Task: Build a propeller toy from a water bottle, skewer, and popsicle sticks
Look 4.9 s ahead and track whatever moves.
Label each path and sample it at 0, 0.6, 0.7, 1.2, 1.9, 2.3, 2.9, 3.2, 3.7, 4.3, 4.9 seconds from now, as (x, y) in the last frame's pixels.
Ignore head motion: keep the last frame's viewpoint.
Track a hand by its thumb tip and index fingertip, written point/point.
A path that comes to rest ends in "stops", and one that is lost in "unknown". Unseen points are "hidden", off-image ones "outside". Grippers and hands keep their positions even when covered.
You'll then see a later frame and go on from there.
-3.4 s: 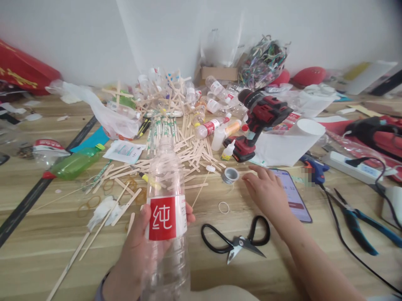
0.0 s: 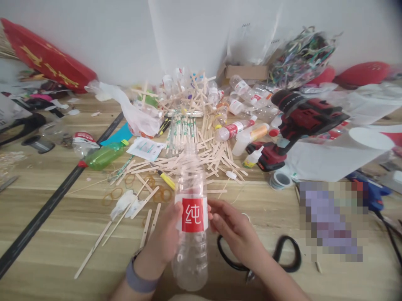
clear water bottle with red and white label: (191, 219) (192, 217) (191, 215) (192, 214) (196, 219) (200, 220) (201, 223) (198, 227) (197, 226) (200, 227) (203, 233)
thin strand of thread: hidden (223, 199) (224, 197) (222, 197) (227, 205) hidden hidden hidden (216, 208) (214, 220) (210, 220)
left hand: (181, 198)/(200, 201) (180, 196)/(203, 200) (178, 196)/(202, 199) (181, 200)/(201, 200) (199, 207)/(199, 193) (190, 202)/(192, 190) (191, 205)/(190, 185) (194, 206)/(197, 192) (206, 211)/(190, 192) (210, 217)/(193, 194) (206, 218)/(200, 196)
right hand: (212, 212)/(204, 209) (224, 199)/(218, 199) (226, 197)/(220, 198) (225, 199)/(219, 200) (229, 207)/(222, 208) (223, 213)/(215, 213) (222, 215)/(215, 214) (219, 214)/(211, 213) (223, 214)/(213, 208) (218, 217)/(211, 208) (213, 232)/(208, 219)

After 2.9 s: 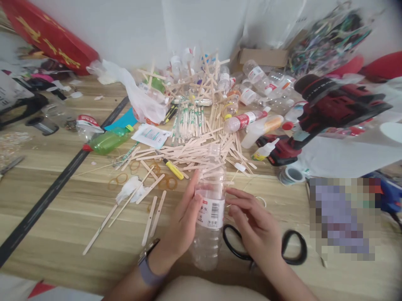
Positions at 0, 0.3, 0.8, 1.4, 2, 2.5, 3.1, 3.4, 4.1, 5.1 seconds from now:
clear water bottle with red and white label: (209, 212) (206, 216) (204, 216) (208, 217) (210, 222) (210, 222) (213, 224) (213, 224) (212, 226) (216, 226)
thin strand of thread: hidden hidden (227, 199) (224, 210) (221, 210) (226, 218) (221, 224) (221, 216) (222, 214) (225, 213)
left hand: (200, 195)/(197, 175) (203, 196)/(205, 182) (215, 201)/(198, 182) (220, 208)/(201, 183) (215, 208)/(207, 186) (216, 202)/(206, 186) (211, 196)/(214, 192) unknown
right hand: (231, 206)/(224, 204) (228, 205)/(220, 204) (233, 205)/(223, 199) (228, 208)/(222, 199) (224, 223)/(219, 209) (230, 221)/(224, 223) (228, 224)/(223, 231) (226, 213)/(227, 220) (224, 224)/(221, 208) (230, 222)/(224, 215)

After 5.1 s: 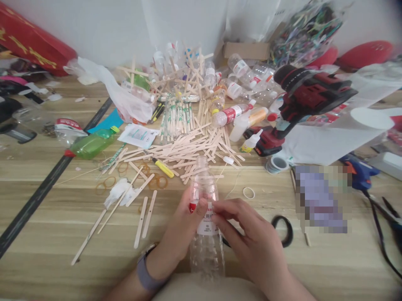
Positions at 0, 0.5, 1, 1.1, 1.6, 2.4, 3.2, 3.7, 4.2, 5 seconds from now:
thin strand of thread: (212, 207) (213, 211) (210, 211) (209, 211) (212, 208) (219, 203) (222, 204) (217, 209) (222, 202) (223, 208)
left hand: (205, 196)/(207, 190) (213, 201)/(207, 191) (207, 197)/(204, 188) (206, 196)/(204, 188) (208, 200)/(204, 187) (207, 200)/(202, 186) (206, 198)/(203, 187) (207, 200)/(206, 186) (208, 199)/(203, 187) (218, 204)/(212, 191)
right hand: (218, 214)/(212, 209) (213, 215)/(215, 212) (219, 226)/(205, 214) (218, 226)/(205, 213) (217, 240)/(207, 210) (227, 232)/(217, 205) (232, 247)/(221, 207) (218, 244)/(209, 212) (232, 253)/(222, 206) (236, 256)/(216, 210)

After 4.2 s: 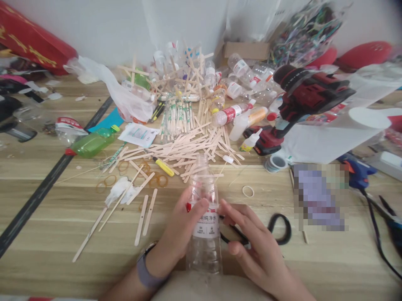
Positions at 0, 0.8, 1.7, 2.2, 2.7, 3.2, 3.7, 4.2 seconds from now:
clear water bottle with red and white label: (203, 221) (207, 222) (191, 225) (176, 239) (173, 234) (185, 229) (199, 234) (200, 239)
thin strand of thread: (222, 199) (223, 205) (224, 204) (248, 194) (256, 195) (235, 190) (236, 194) (239, 200)
left hand: (208, 196)/(203, 185) (218, 202)/(212, 189) (208, 204)/(206, 192) (208, 236)/(201, 211) (197, 238)/(204, 202) (200, 236)/(207, 194) (204, 251)/(219, 204) (206, 265)/(222, 207)
right hand: (231, 249)/(221, 203) (235, 252)/(216, 207) (240, 254)/(222, 205) (257, 203)/(245, 191) (258, 206)/(247, 198) (253, 212)/(239, 208) (242, 240)/(227, 240) (244, 239)/(230, 236)

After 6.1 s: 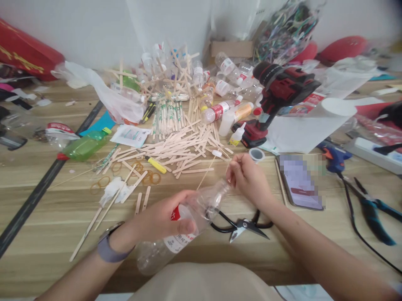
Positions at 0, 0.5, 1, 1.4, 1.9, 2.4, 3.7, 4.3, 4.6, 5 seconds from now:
clear water bottle with red and white label: (181, 229) (183, 221) (189, 213) (179, 228) (168, 238) (170, 237) (173, 227) stops
thin strand of thread: (228, 179) (221, 172) (216, 172) (216, 163) (209, 167) (209, 168) (189, 229) (190, 225) stops
left hand: (198, 223)/(203, 196) (193, 218)/(197, 184) (200, 201)/(198, 177) (197, 209)/(195, 194) (201, 183)/(204, 174) (210, 175)/(206, 180) (197, 163)/(195, 171) stops
right hand: (230, 161)/(232, 168) (220, 167)/(223, 174) (215, 171)/(218, 180) (220, 147)/(221, 155) (206, 155)/(208, 164) (209, 153)/(210, 162) (199, 234)/(190, 238) (199, 243)/(188, 243) (196, 242)/(186, 244) (203, 246)/(192, 249)

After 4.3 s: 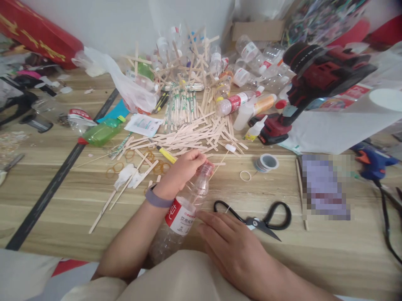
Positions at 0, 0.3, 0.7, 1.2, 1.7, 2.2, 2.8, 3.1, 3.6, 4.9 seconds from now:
clear water bottle with red and white label: (180, 217) (182, 217) (182, 218) (183, 218) (183, 218) (172, 225) (169, 225) (169, 223) (170, 225) (167, 230)
thin strand of thread: (199, 217) (198, 217) (199, 217) (197, 216) (200, 219) (195, 237) (216, 186) (216, 168) (215, 167) (210, 173)
bamboo skewer with white tip: (215, 170) (215, 170) (215, 170) (215, 170) (215, 170) (215, 170) (215, 170) (215, 170) (215, 170) (209, 184)
left hand: (209, 156)/(206, 163) (211, 156)/(208, 165) (209, 157)/(209, 165) (210, 158)/(210, 166) (211, 158)/(209, 166) (211, 164)/(208, 173) (211, 164)/(207, 171) (214, 167)/(208, 174) (220, 168)/(209, 173) (217, 171)/(207, 177)
right hand: (207, 235)/(195, 233) (204, 233)/(194, 234) (211, 238)/(200, 240) (213, 234)/(207, 249) (213, 237)/(205, 249) (202, 243)/(208, 261) (223, 194)/(218, 197) (223, 173)/(225, 174) (219, 171)/(222, 172) (213, 174)/(212, 175)

